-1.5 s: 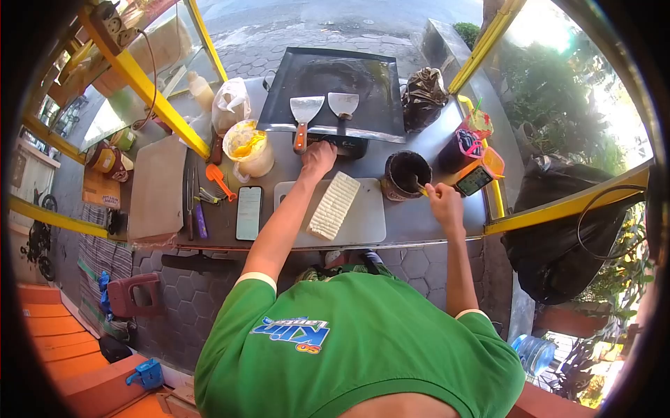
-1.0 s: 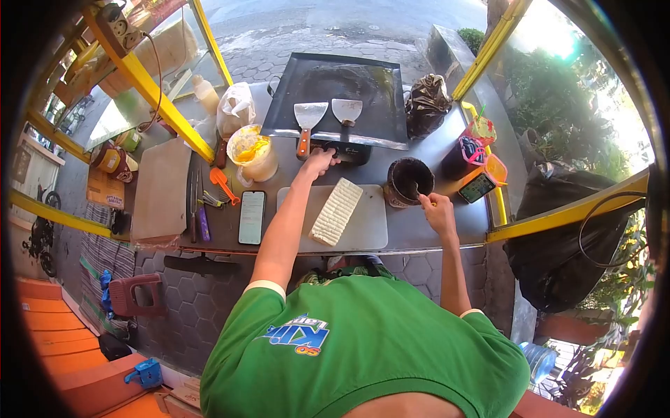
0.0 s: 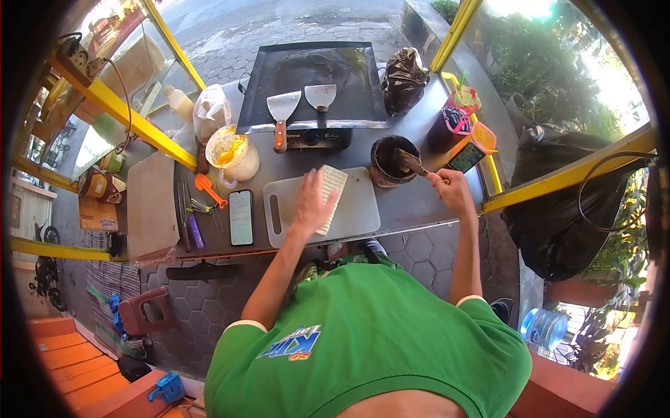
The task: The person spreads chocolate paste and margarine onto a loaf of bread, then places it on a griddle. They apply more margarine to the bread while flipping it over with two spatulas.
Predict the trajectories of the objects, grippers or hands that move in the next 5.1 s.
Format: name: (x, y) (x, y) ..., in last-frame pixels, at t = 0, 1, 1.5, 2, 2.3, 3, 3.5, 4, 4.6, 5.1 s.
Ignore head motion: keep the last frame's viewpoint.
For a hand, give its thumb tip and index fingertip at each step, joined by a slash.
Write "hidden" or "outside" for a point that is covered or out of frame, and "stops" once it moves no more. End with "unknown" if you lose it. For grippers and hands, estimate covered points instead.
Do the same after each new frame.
white bread loaf: (327, 199) (324, 200) (324, 200) (324, 200) (324, 200) (324, 200) (324, 192) (311, 198) (304, 200) (304, 200)
yellow-handled spreading spatula: (421, 170) (395, 145) (392, 129) (410, 139) (416, 155) (409, 162) (396, 181) (355, 186) (328, 192) (303, 206)
left hand: (335, 191)/(321, 172) (383, 187)/(367, 166) (406, 184)/(369, 151) (403, 180)/(371, 151) (403, 181)/(372, 149) (397, 180)/(369, 153) (328, 201)/(315, 171) (294, 193)/(292, 180) (275, 199)/(287, 191) (272, 197)/(286, 190)
right hand: (431, 174)/(435, 185) (411, 134)/(412, 134) (407, 122)/(410, 121) (423, 133)/(423, 131) (428, 155)/(435, 159) (425, 163)/(420, 173) (416, 193)/(408, 200) (375, 199)/(365, 203) (340, 201)/(336, 206) (312, 226)/(316, 226)

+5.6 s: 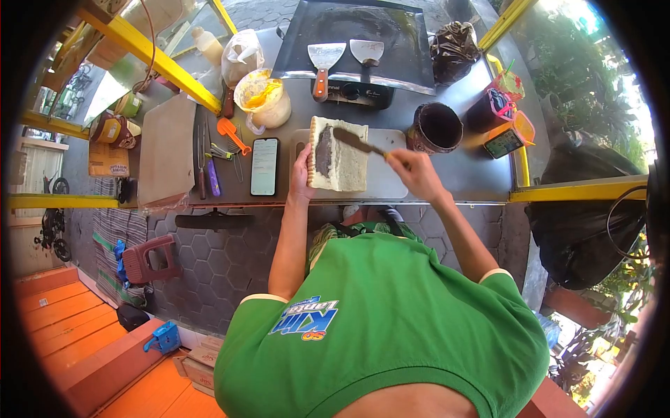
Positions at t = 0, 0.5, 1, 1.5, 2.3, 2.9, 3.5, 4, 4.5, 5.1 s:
yellow-handled spreading spatula: (373, 149) (362, 163) (360, 182) (363, 185) (366, 174) (349, 185) (463, 140) (458, 131) (460, 130) (360, 143)
right hand: (390, 161)/(391, 161) (383, 163)/(379, 166) (386, 184)/(380, 179) (385, 189)/(378, 188) (384, 189)/(376, 187) (373, 200)/(369, 194) (468, 148)/(465, 153) (472, 133)/(466, 144) (476, 135)/(471, 146) (380, 163)/(379, 160)

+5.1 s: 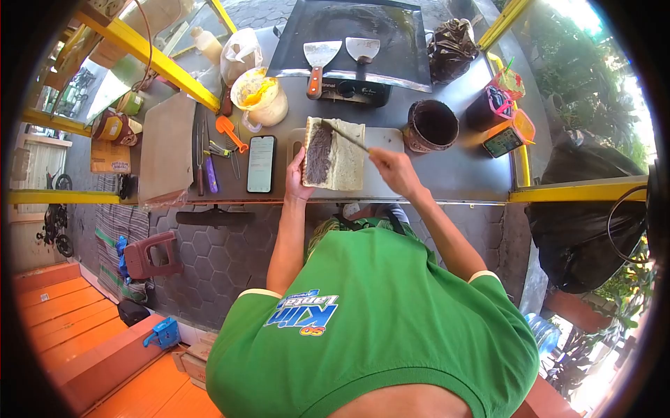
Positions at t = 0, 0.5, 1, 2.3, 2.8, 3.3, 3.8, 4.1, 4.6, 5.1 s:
yellow-handled spreading spatula: (354, 141) (359, 140) (356, 190) (371, 152) (371, 159) (348, 165) (354, 151) (362, 176) (358, 185) (360, 192)
left hand: (302, 148)/(317, 142) (303, 147)/(317, 138) (304, 145)/(316, 139) (301, 137)/(321, 134) (316, 134)/(320, 120) (301, 149)/(313, 142) stops
right hand: (373, 161)/(373, 158) (382, 154)/(379, 149) (380, 196)/(374, 189) (385, 163)/(376, 166) (383, 174)/(383, 176) (369, 174)/(365, 166) (374, 163)/(370, 157) (383, 186)/(378, 182) (379, 190)/(372, 182) (385, 202)/(378, 193)

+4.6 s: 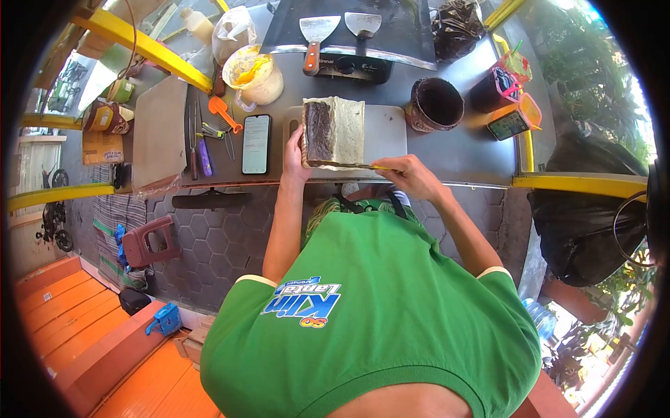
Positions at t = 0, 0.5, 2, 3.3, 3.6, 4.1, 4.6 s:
yellow-handled spreading spatula: (358, 166) (360, 172) (468, 107) (462, 107) (459, 109) (388, 121) (384, 95)
left hand: (299, 127)/(314, 121) (302, 128)/(313, 123) (300, 122)/(310, 110) (298, 119)/(314, 112) (297, 119)/(313, 109) (314, 117)/(322, 100) (325, 121)/(334, 107)
right hand: (380, 171)/(373, 162) (387, 183)/(379, 175) (481, 119)/(474, 127) (476, 111)/(468, 123) (476, 121)/(468, 131) (403, 120)/(405, 134) (399, 97)/(400, 110)

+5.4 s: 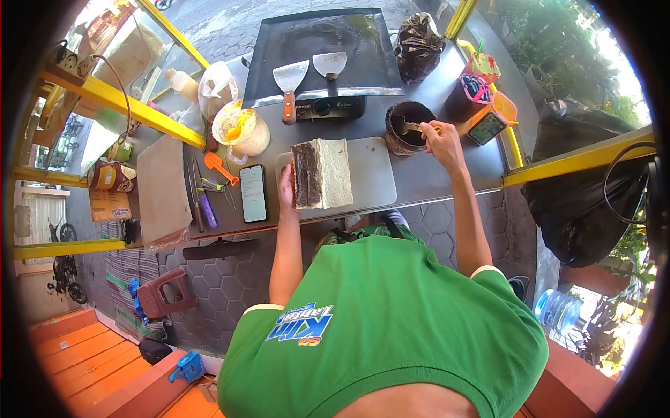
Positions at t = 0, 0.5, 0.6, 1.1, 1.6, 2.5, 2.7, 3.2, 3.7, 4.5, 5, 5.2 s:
yellow-handled spreading spatula: (417, 126) (428, 130) (410, 136) (344, 134) (438, 130) (377, 145) (346, 149) (337, 154) (334, 175) (343, 194) (349, 210) (366, 181)
left hand: (288, 166)/(300, 158) (287, 165)/(300, 158) (288, 165)/(299, 156) (304, 163)/(312, 146) (288, 166)/(300, 160) (288, 168)/(299, 159) stops
right hand: (424, 123)/(425, 139) (450, 134)/(447, 147) (433, 138)/(431, 152) (356, 136)/(362, 141) (448, 128)/(449, 142) (398, 147)/(399, 160) (357, 154)/(358, 161) (360, 166)/(356, 161) (360, 182)/(355, 177) (364, 203)/(362, 197) (375, 216)/(368, 211) (382, 189)/(386, 193)

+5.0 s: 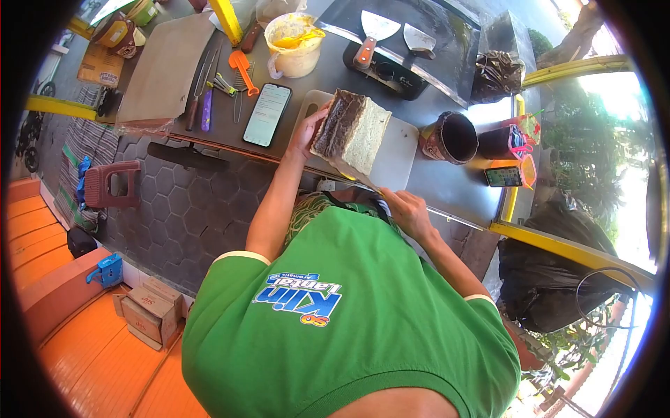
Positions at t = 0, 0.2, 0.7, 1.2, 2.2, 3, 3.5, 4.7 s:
white bread loaf: (352, 132) (350, 131) (350, 131) (350, 131) (351, 131) (351, 132) (366, 133) (366, 133)
yellow-handled spreading spatula: (366, 181) (399, 163) (405, 154) (395, 160) (471, 156) (474, 159) (463, 161) (463, 161)
left hand: (325, 110)/(338, 100) (325, 109)/(339, 100) (325, 109)/(337, 101) (325, 110)/(338, 102) (324, 109)/(340, 110) (327, 108)/(345, 109) (365, 109)/(364, 98) (379, 135)/(377, 104)
right hand: (389, 199)/(384, 191) (411, 179)/(410, 184) (420, 166)/(416, 177) (415, 191)/(413, 181) (480, 172)/(470, 177) (475, 180)/(473, 176) (480, 160)/(472, 175) (367, 161)/(374, 146)

